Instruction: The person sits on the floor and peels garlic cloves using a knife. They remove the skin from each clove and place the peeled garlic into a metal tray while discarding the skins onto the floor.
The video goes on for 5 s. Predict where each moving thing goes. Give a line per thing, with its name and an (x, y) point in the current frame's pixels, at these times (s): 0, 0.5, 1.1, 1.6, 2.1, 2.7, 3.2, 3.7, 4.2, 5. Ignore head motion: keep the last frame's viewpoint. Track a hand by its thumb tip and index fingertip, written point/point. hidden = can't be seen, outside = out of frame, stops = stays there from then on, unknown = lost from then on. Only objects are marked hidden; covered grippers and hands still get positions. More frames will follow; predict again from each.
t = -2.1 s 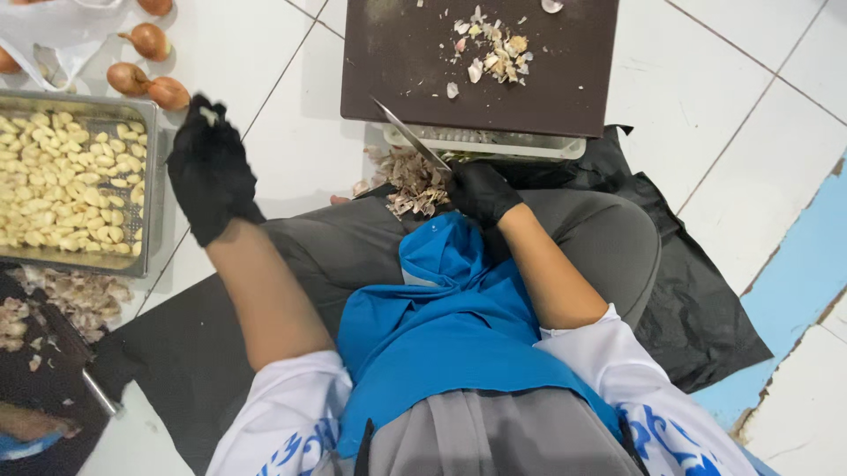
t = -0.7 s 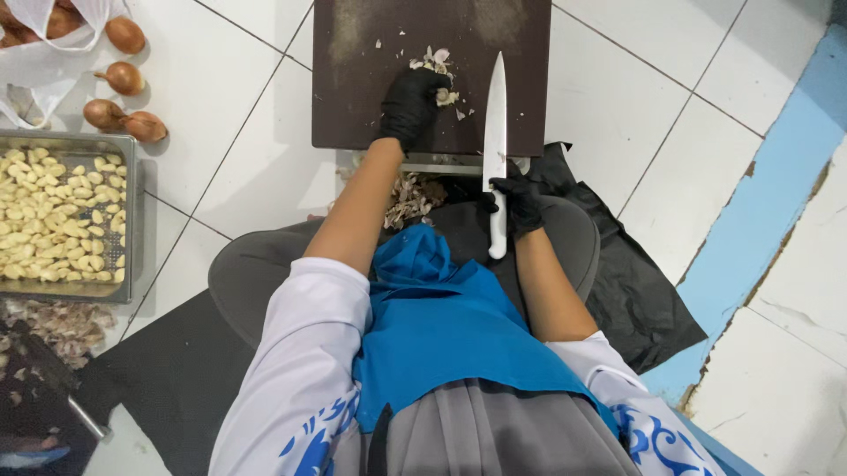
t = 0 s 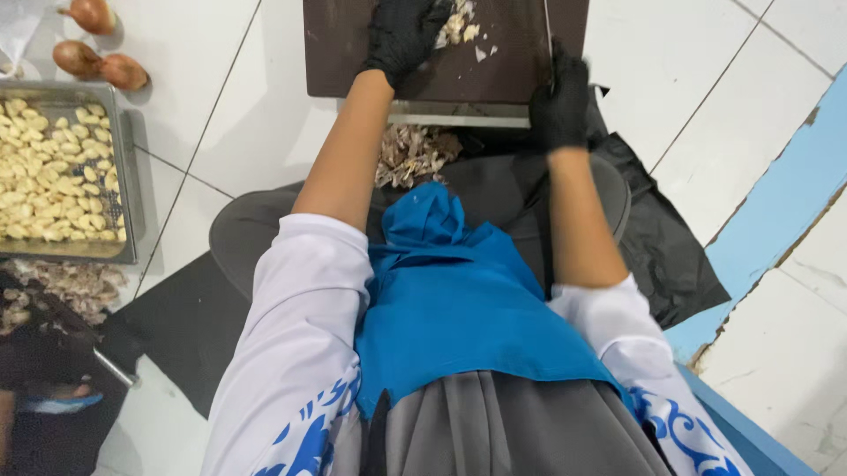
white-handled kitchen knife: (551, 46) (525, 25) (521, 43) (521, 43) (521, 43) outside (532, 3) outside (553, 22) (551, 20)
small heap of unpeeled garlic and skins: (458, 24) (439, 42) (432, 42) (426, 43) (435, 31) stops
left hand: (440, 9)/outside (370, 41)/(343, 7) (442, 45)/outside (408, 60)/(392, 22) (338, 74)/(296, 49) (434, 25)/(439, 9) (429, 34)/(435, 17) (396, 1)/outside (382, 15)/outside (409, 10)/outside
right hand: (541, 84)/(553, 42) (528, 81)/(538, 29) (405, 74)/(429, 1) (421, 67)/(440, 29) (457, 82)/(498, 32) (538, 74)/(558, 42) (534, 75)/(553, 44) (547, 60)/(565, 34) (531, 82)/(529, 70) (528, 67)/(524, 68)

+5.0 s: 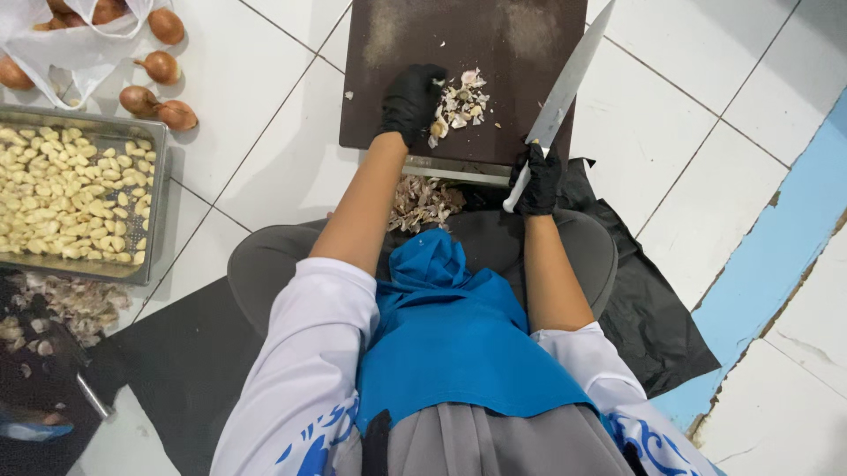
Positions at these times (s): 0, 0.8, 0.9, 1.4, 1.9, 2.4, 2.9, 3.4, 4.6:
white-handled kitchen knife: (556, 106) (493, 115) (458, 125) (444, 141) (455, 141) (439, 140) (436, 141) (438, 146) (430, 139)
garlic clove: (438, 82) (446, 146) (445, 167) (440, 190) (447, 193) (440, 179) (438, 182) (440, 186) (434, 181)
left hand: (436, 86)/(441, 74) (431, 159)/(434, 140) (431, 179)/(432, 162) (432, 199)/(428, 187) (438, 205)/(440, 198) (431, 195)/(434, 177) (424, 194)/(429, 180) (427, 193)/(434, 181) (426, 193)/(429, 172)
right hand: (534, 141)/(530, 142) (478, 193)/(476, 166) (460, 198)/(455, 178) (449, 201)/(446, 183) (453, 194)/(443, 191) (446, 200)/(448, 183) (447, 203)/(448, 170) (446, 200)/(447, 179) (448, 205)/(448, 172)

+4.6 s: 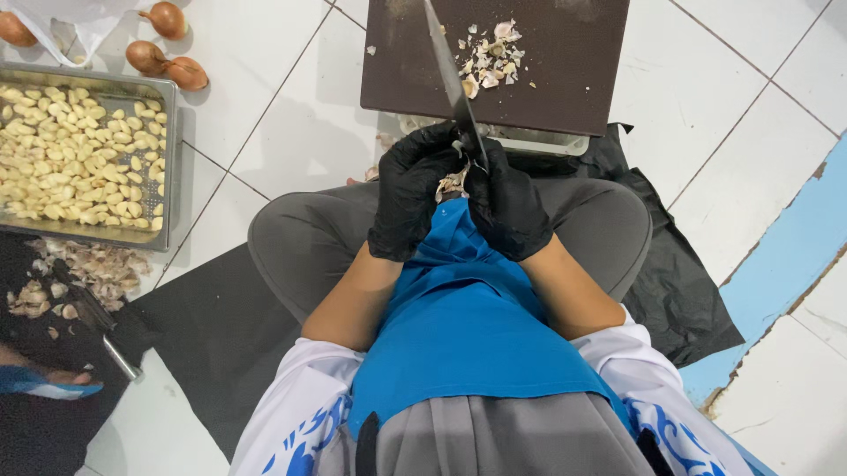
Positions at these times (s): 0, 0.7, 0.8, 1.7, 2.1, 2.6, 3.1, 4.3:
white-handled kitchen knife: (459, 99) (465, 100) (481, 97) (472, 100) (443, 113) (474, 92) (438, 116) (555, 35)
garlic clove: (458, 147) (457, 152) (455, 149) (454, 150) (451, 146) (447, 141) (448, 143) (353, 128)
left hand: (449, 160)/(452, 136) (449, 161)/(452, 138) (447, 161)/(448, 138) (447, 154)/(447, 133) (449, 157)/(449, 138) (436, 146)/(438, 127) (439, 152)/(442, 132) (336, 129)/(344, 122)
right hand: (473, 174)/(475, 137) (478, 171)/(485, 133) (486, 167)/(494, 129) (479, 170)/(482, 141) (471, 181)/(475, 130) (480, 164)/(484, 127) (468, 182)/(466, 134) (549, 88)/(571, 37)

